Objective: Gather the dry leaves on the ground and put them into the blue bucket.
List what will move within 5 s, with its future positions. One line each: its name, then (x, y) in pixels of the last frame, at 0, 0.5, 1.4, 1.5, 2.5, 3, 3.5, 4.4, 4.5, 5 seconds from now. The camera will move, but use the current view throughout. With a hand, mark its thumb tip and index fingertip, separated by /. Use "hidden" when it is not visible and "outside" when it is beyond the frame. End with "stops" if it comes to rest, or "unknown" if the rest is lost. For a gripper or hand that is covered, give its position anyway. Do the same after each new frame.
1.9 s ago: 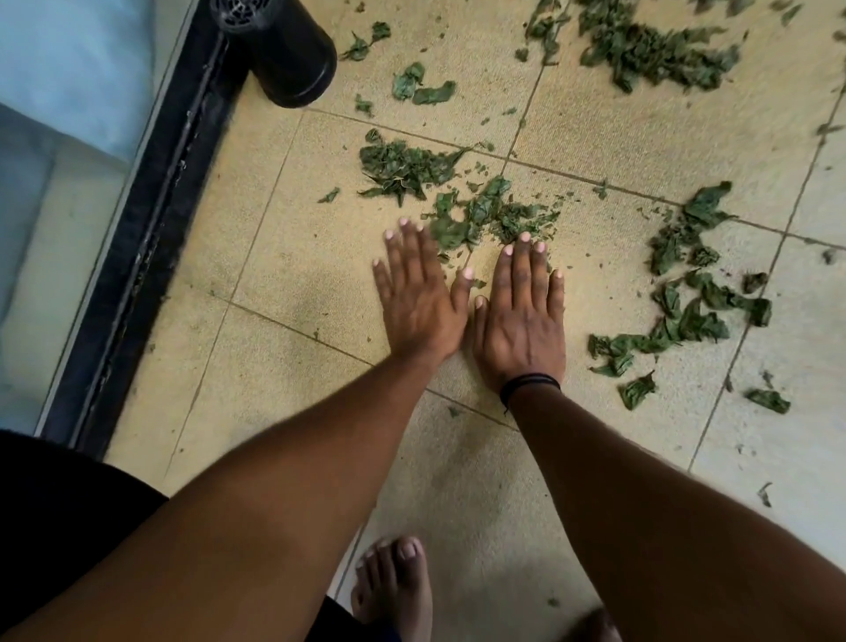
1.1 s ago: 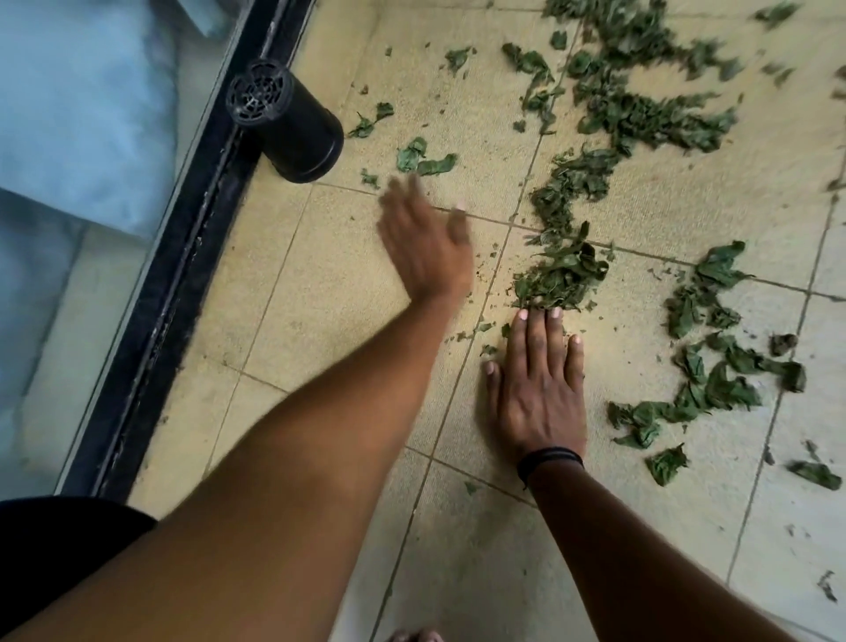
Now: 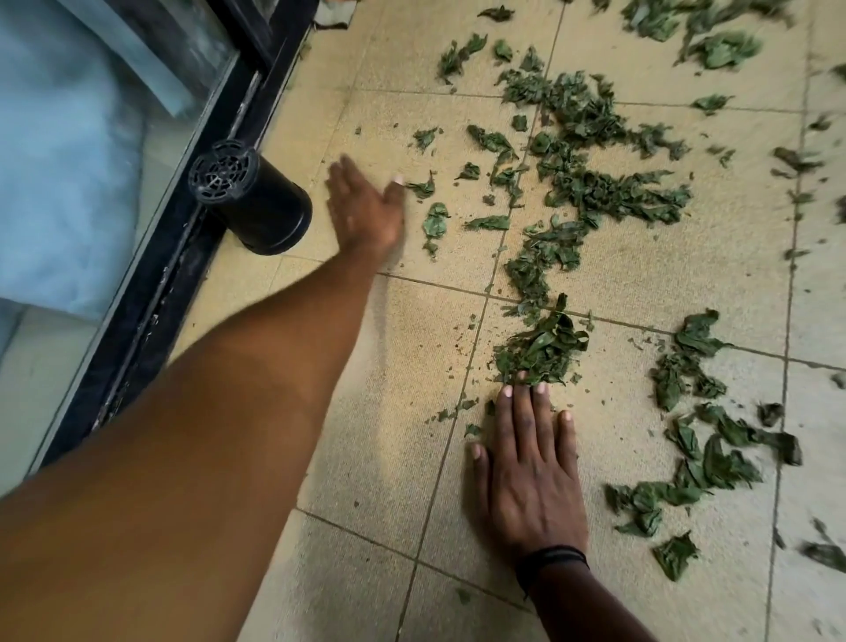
dry green leaves: (553, 245) (555, 241) (547, 249) (548, 245) (596, 302) (604, 306) (602, 308) (567, 247) (566, 246) (570, 259)
left hand: (398, 184)/(341, 163) (471, 277)/(440, 204) (409, 396)/(381, 275) (408, 396)/(379, 273) (409, 400)/(377, 272) (413, 400)/(376, 269) (412, 396)/(380, 271) (415, 397)/(382, 270) (415, 398)/(383, 270) (413, 399)/(376, 271)
right hand: (484, 445)/(513, 390) (484, 445)/(514, 389) (408, 478)/(409, 434) (403, 504)/(392, 451) (453, 463)/(460, 391) outside/(377, 604) (452, 423)/(452, 362) (451, 236)/(484, 204) (436, 263)/(459, 217) (536, 380)/(510, 322)

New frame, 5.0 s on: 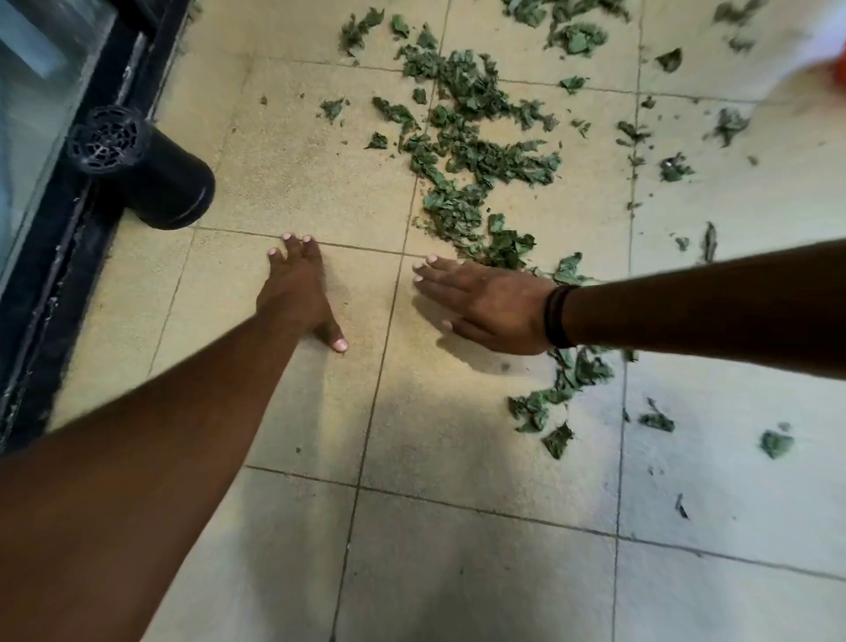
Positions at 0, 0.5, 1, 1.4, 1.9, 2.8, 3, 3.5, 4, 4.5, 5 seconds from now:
dry green leaves: (463, 212) (492, 248) (494, 252) (499, 251) (509, 251) (528, 260) (524, 257) (546, 264) (601, 290) (585, 279) (606, 281)
left hand: (342, 351)/(296, 236) (432, 437)/(383, 288) (437, 442)/(386, 289) (444, 445)/(390, 294) (548, 536)/(482, 366) (615, 577)/(683, 426) (621, 580)/(687, 427) (623, 584)/(696, 428) (617, 580)/(693, 429) (619, 584)/(700, 431) (618, 579)/(693, 428)
right hand: (444, 316)/(420, 271) (507, 504)/(481, 446) (509, 549)/(482, 486) (585, 449)/(581, 388) (684, 437)/(691, 384) (725, 456)/(796, 442) (752, 411)/(814, 385) (797, 456)/(840, 438) outside outside outside

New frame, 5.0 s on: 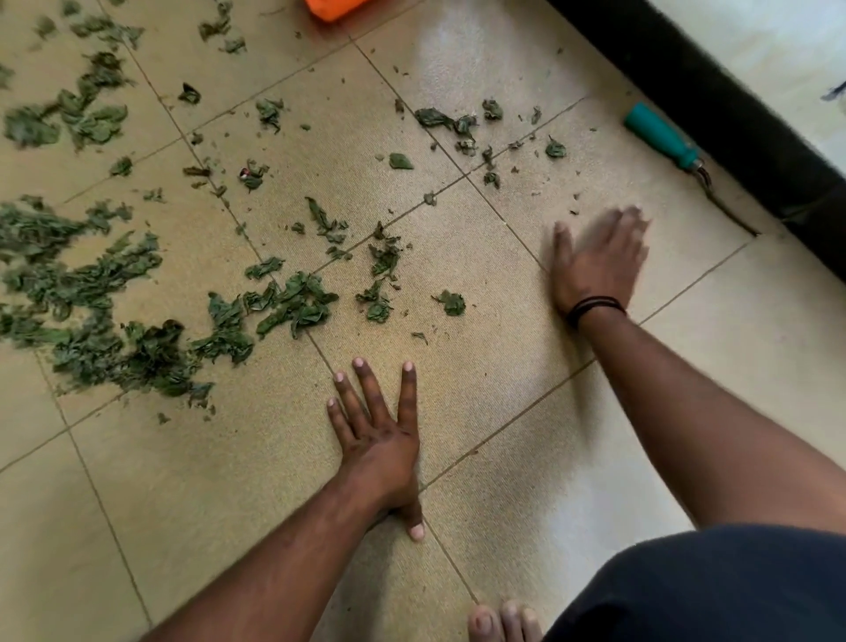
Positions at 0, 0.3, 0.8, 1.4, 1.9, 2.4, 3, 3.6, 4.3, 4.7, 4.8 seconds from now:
dry green leaves: (156, 351) (156, 350) (160, 350) (120, 267) (120, 267) (182, 313) (181, 312) (168, 314) (165, 184) (147, 234) (144, 230)
left hand: (427, 533)/(392, 367) (429, 529)/(388, 367) (436, 513)/(391, 362) (439, 265)/(446, 227) (458, 298)/(449, 261) (451, 311)/(438, 228) (445, 266)/(453, 255) (450, 247)/(466, 245) (529, 104)/(529, 83) (460, 140)/(411, 106) (452, 164)/(422, 100)
right hand: (563, 228)/(621, 213) (429, 269)/(450, 225) (503, 251)/(536, 222) (506, 252)/(536, 217) (510, 236)/(547, 210) (534, 149)/(583, 120) (536, 133)/(596, 107) (455, 166)/(505, 123) (459, 221)/(501, 131) (467, 228)/(498, 118) (465, 227)/(496, 114)

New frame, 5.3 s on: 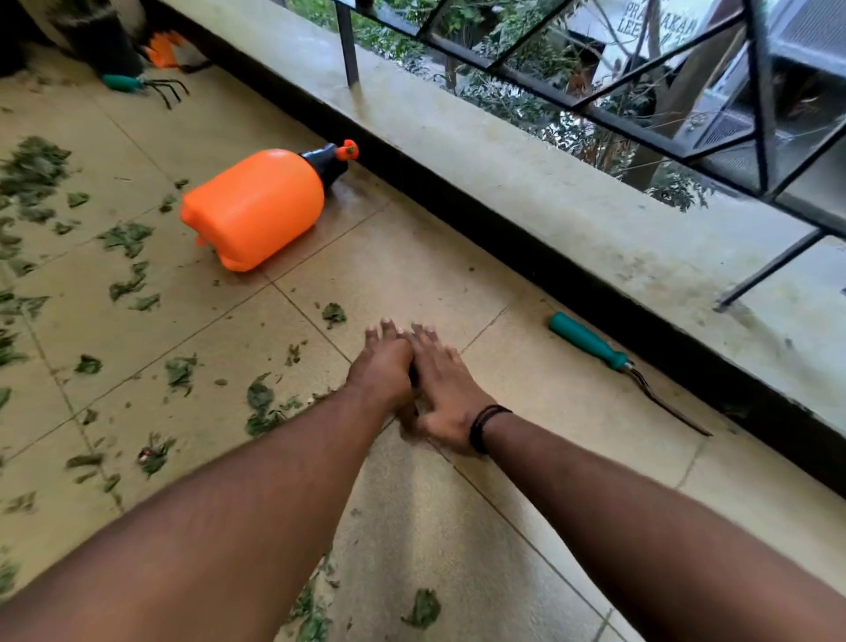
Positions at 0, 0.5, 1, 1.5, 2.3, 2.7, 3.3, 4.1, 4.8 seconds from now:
dry green leaves: (271, 410) (264, 412) (258, 408) outside outside outside outside outside outside
left hand: (416, 386)/(405, 318) (416, 422)/(395, 332) (410, 404)/(393, 329) (413, 427)/(407, 353) outside/(268, 616) outside outside outside outside
right hand: (398, 421)/(409, 325) (436, 266)/(472, 256) (453, 326)/(452, 329) (434, 405)/(446, 372) (425, 413)/(437, 376) (426, 563)/(483, 532) outside/(422, 605) (326, 488)/(385, 443) (227, 509)/(260, 440)

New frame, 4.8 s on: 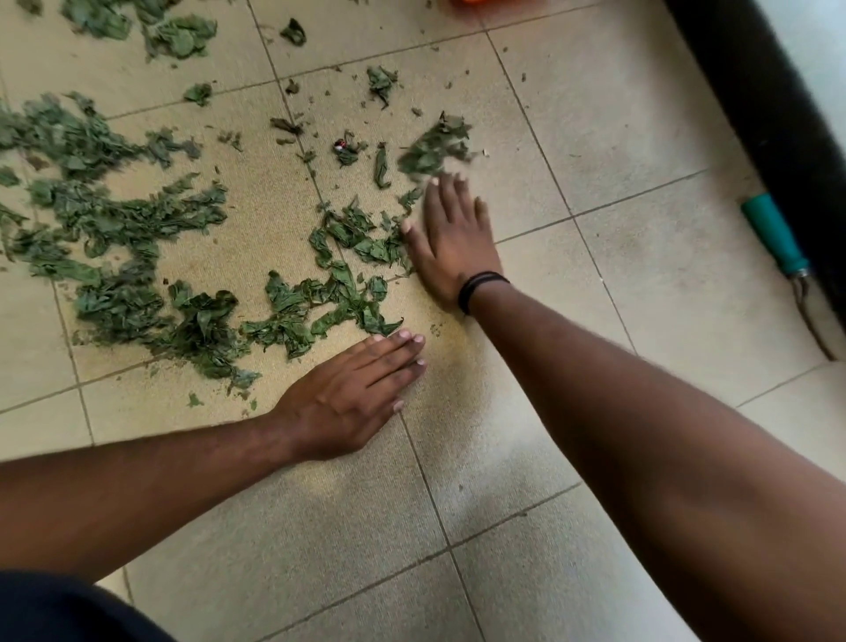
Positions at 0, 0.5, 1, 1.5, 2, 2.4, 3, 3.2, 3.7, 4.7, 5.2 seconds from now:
dry green leaves: (205, 318) (203, 320) (203, 312) (199, 299) (203, 314) (207, 318) (198, 295) (206, 291) (201, 272) (198, 271) (237, 269)
left hand: (399, 395)/(417, 352) (398, 396)/(415, 355) (400, 330)/(408, 274) (422, 321)/(433, 263) (360, 360)/(376, 298) (323, 476)/(354, 410) (321, 476)/(333, 405) (286, 432)/(299, 360) (308, 424)/(313, 356) (124, 465)/outside (116, 467)/outside
right hand: (416, 219)/(450, 178) (431, 272)/(452, 228) (464, 259)/(492, 228) (462, 261)/(487, 229) (446, 263)/(470, 227) (447, 263)/(469, 229) (445, 265)/(468, 230) (444, 265)/(467, 229) (445, 264)/(467, 229) (253, 336)/(251, 266) (150, 454)/(104, 400)

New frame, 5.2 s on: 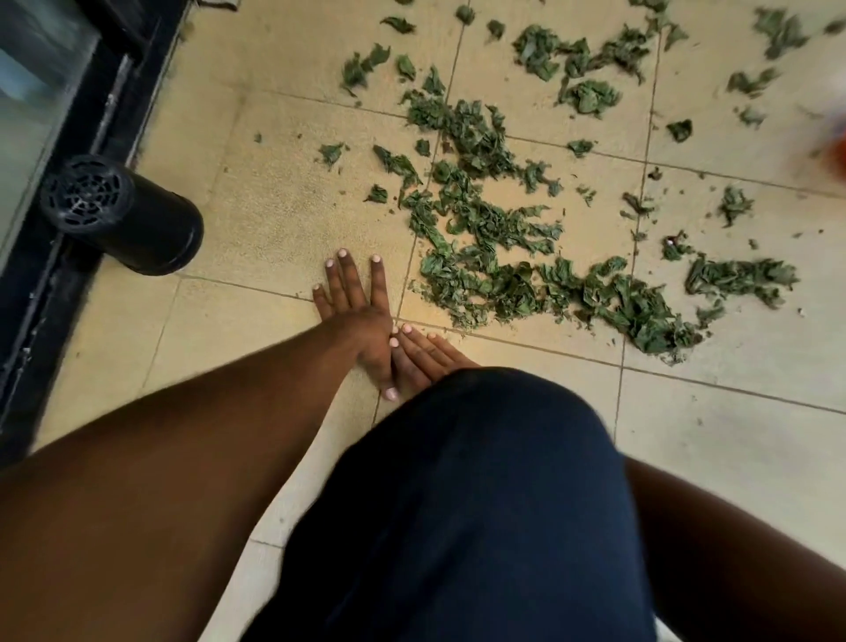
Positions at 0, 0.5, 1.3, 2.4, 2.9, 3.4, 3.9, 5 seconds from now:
dry green leaves: (516, 285) (535, 255) (525, 240) (513, 229) (499, 195) (530, 225) (524, 217) (537, 234)
left hand: (389, 390)/(359, 260) (387, 368)/(376, 250) (375, 401)/(372, 256) (374, 397)/(369, 263) (381, 399)/(367, 264) (380, 397)/(368, 253) (406, 307)/(368, 221) (367, 301)/(330, 173)
right hand: (405, 392)/(400, 336) (407, 365)/(399, 306) (421, 296)/(428, 242) (382, 268)/(382, 221) (306, 200)/(300, 154) (405, 240)/(401, 194) (404, 249)/(400, 209) (405, 247)/(402, 201)

